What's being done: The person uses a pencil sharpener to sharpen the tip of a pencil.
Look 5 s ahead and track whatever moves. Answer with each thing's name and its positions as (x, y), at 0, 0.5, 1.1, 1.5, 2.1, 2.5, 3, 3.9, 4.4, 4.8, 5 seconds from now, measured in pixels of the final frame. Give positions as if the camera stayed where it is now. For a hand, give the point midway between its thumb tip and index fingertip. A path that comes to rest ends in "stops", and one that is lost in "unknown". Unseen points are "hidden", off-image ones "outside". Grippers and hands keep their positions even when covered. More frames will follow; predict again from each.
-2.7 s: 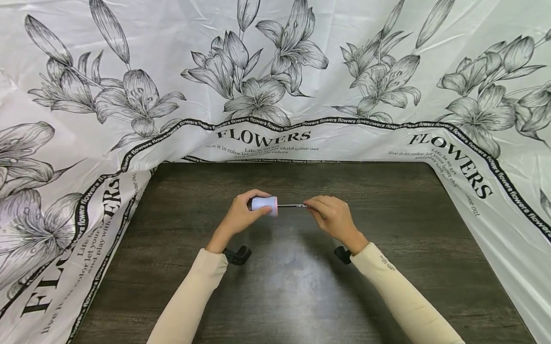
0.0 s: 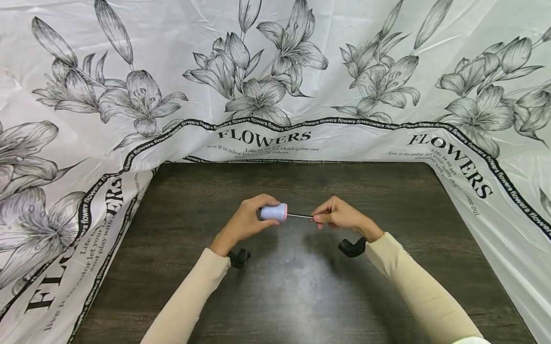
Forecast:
black pencil: (312, 217) (306, 208) (306, 211) (311, 216) (303, 207) (305, 211) (311, 212) (306, 211) (311, 213) (306, 207) (306, 208)
left hand: (272, 215) (266, 205) (267, 210) (272, 215) (262, 204) (267, 209) (275, 211) (267, 212) (274, 214) (267, 205) (266, 207)
right hand: (305, 218) (302, 209) (302, 210) (304, 217) (300, 205) (302, 209) (304, 214) (301, 212) (305, 215) (301, 205) (302, 206)

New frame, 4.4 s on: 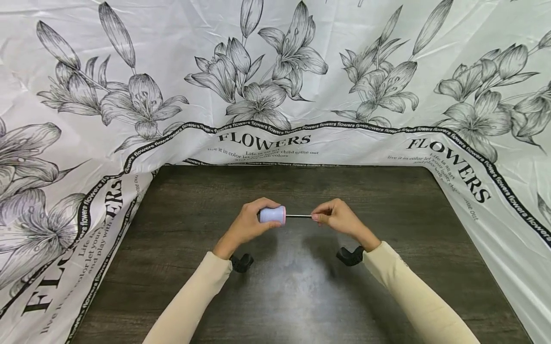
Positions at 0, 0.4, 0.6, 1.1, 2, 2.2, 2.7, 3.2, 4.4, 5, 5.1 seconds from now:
left hand: (274, 216) (267, 208) (265, 209) (267, 211) (265, 206) (264, 207) (262, 209) (268, 214) (263, 209) (269, 213) (271, 216)
right hand: (305, 218) (301, 208) (302, 209) (299, 214) (301, 211) (302, 208) (301, 211) (299, 221) (302, 212) (301, 216) (301, 218)

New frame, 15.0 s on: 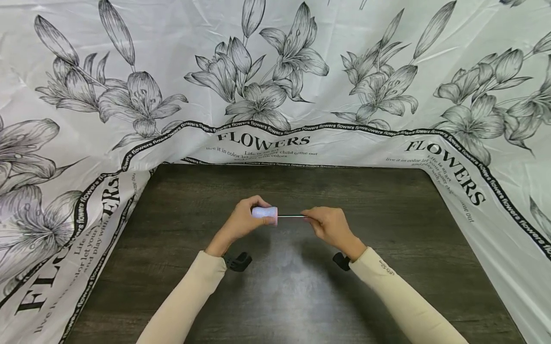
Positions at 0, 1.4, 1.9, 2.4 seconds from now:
lavender and pink pencil sharpener: (263, 214) (253, 209) (258, 216) (259, 226)
black pencil: (303, 216) (320, 216) (332, 228) (330, 239)
left hand: (267, 216) (252, 209) (256, 216) (258, 226)
right hand: (295, 217) (314, 222) (326, 235) (325, 245)

